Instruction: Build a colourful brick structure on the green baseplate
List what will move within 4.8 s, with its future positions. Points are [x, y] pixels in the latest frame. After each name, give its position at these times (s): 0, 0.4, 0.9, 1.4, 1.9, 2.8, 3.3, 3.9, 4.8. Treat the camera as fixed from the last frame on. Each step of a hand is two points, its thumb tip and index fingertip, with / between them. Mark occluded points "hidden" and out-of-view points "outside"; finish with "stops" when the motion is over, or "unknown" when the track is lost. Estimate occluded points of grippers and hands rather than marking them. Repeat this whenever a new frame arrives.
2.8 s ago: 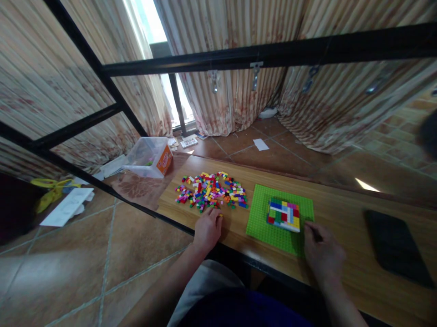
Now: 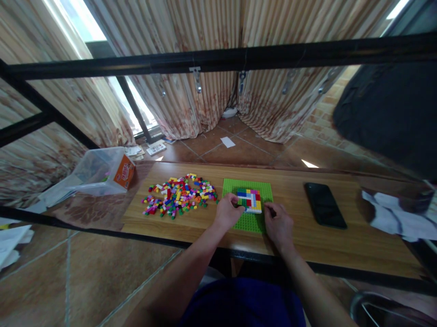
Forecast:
small yellow brick: hidden hidden hidden hidden hidden hidden [226, 207] [237, 208] [238, 208]
left hand: [241, 208]/[239, 203] [218, 207]/[220, 205] [197, 215]/[199, 212] [191, 213]/[193, 206] [185, 214]/[188, 207] [205, 201]/[208, 201] [224, 209]/[226, 211] [233, 209]/[241, 209] [234, 213]/[238, 204]

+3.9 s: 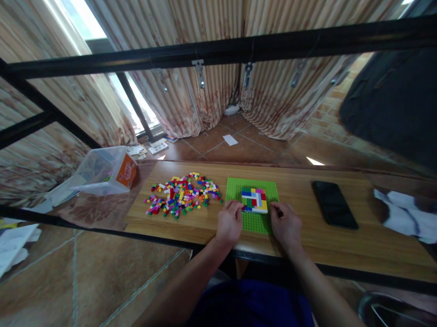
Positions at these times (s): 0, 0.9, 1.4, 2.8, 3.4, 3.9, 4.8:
small green brick: hidden hidden hidden hidden hidden [224, 203] [247, 198]
left hand: [238, 208]/[246, 209] [239, 213]/[243, 203] [242, 203]/[240, 198] [220, 203]/[224, 205] [222, 205]/[224, 207] [226, 204]/[230, 204] [243, 206]/[250, 203]

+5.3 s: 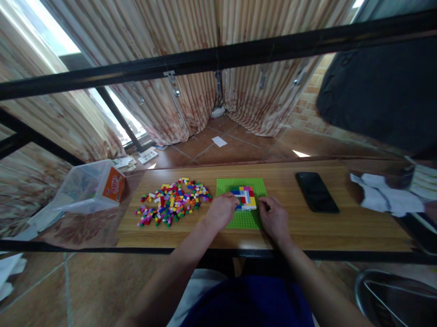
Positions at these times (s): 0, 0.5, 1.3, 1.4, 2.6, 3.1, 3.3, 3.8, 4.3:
green baseplate with brick structure: [241, 203] [241, 203] [241, 203] [241, 203] [241, 204] [248, 207] [256, 214] [254, 216] [255, 220]
small yellow brick: [233, 206] [233, 206] [233, 206] [233, 206] hidden [238, 209] [242, 207] hidden hidden
left hand: [235, 204]/[238, 211] [234, 204]/[240, 204] [227, 206]/[232, 201] [228, 211]/[233, 203] [230, 218]/[234, 202] [213, 224]/[214, 210] [223, 232]/[221, 213] [223, 234]/[223, 215] [224, 238]/[226, 217]
right hand: [262, 203]/[257, 201] [262, 203]/[257, 201] [262, 203]/[257, 201] [261, 203]/[257, 201] [260, 203]/[258, 202] [266, 215]/[265, 211] [266, 233]/[266, 227] [234, 242]/[229, 238] [252, 224]/[261, 208]

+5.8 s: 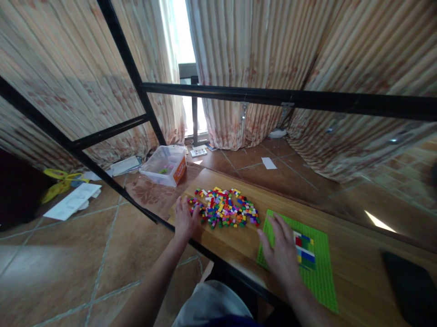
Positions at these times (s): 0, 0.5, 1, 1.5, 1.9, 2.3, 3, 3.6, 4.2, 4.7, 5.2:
small yellow brick: hidden hidden hidden hidden hidden hidden hidden hidden [245, 245] [249, 263] [232, 249]
small green brick: hidden hidden hidden hidden hidden hidden hidden hidden [250, 246] [253, 265] hidden
left hand: [198, 207]/[189, 198] [210, 205]/[204, 196] [215, 209]/[208, 199] [205, 187]/[206, 182] [218, 191]/[222, 189] [217, 191]/[222, 189] [211, 186]/[214, 184] [225, 207]/[225, 200] [253, 252]/[247, 247] [262, 271]/[252, 267] [241, 253]/[236, 254]
right hand: [264, 232]/[269, 216] [237, 209]/[243, 200] [228, 209]/[232, 199] [236, 187]/[234, 183] [229, 190]/[224, 187] [232, 191]/[228, 188] [234, 197]/[234, 198] [237, 210]/[236, 205] [253, 250]/[248, 250] [256, 265]/[251, 268] [242, 243]/[238, 245]

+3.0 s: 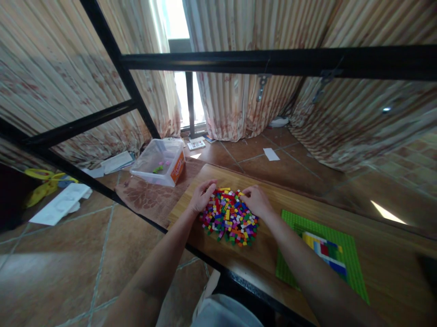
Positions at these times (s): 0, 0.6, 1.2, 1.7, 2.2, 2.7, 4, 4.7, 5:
small yellow brick: hidden hidden [267, 264] [273, 285] [249, 267] [236, 250] [227, 239] [230, 224] hidden
small green brick: hidden hidden [273, 264] [278, 287] hidden hidden hidden hidden hidden
left hand: [215, 185]/[218, 182] [236, 214]/[235, 204] [281, 277]/[268, 264] [293, 300]/[276, 288] [262, 275]/[253, 271] [246, 256]/[240, 253] [233, 242]/[229, 242] [233, 229]/[233, 229] [236, 223]/[242, 223]
right hand: [241, 196]/[241, 197] [251, 216]/[248, 209] [279, 271]/[269, 267] [283, 290]/[274, 290] [259, 257]/[254, 258] [243, 228]/[238, 226] [238, 208]/[237, 214] [231, 194]/[228, 193] [239, 193]/[233, 193]

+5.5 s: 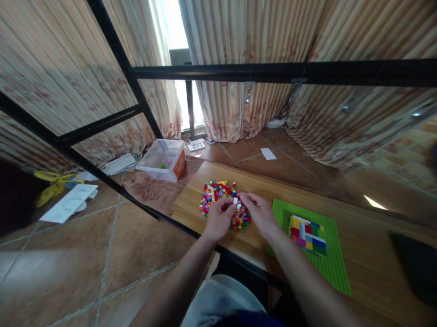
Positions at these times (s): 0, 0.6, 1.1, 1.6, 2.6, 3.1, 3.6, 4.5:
small white brick: [236, 200] [233, 207] [231, 208] [229, 205] hidden hidden hidden hidden
left hand: [240, 204]/[241, 204] [240, 208]/[236, 211] [238, 211]/[235, 215] [231, 208]/[231, 208] [229, 211]/[230, 207] [235, 204]/[236, 204] [241, 220]/[241, 224] [244, 226]/[241, 229]
right hand: [240, 196]/[235, 198] [240, 204]/[234, 208] [236, 209]/[233, 211] [241, 197]/[237, 196] [250, 195]/[243, 193] [247, 202]/[241, 199] [243, 224]/[239, 220] [244, 225]/[241, 230]

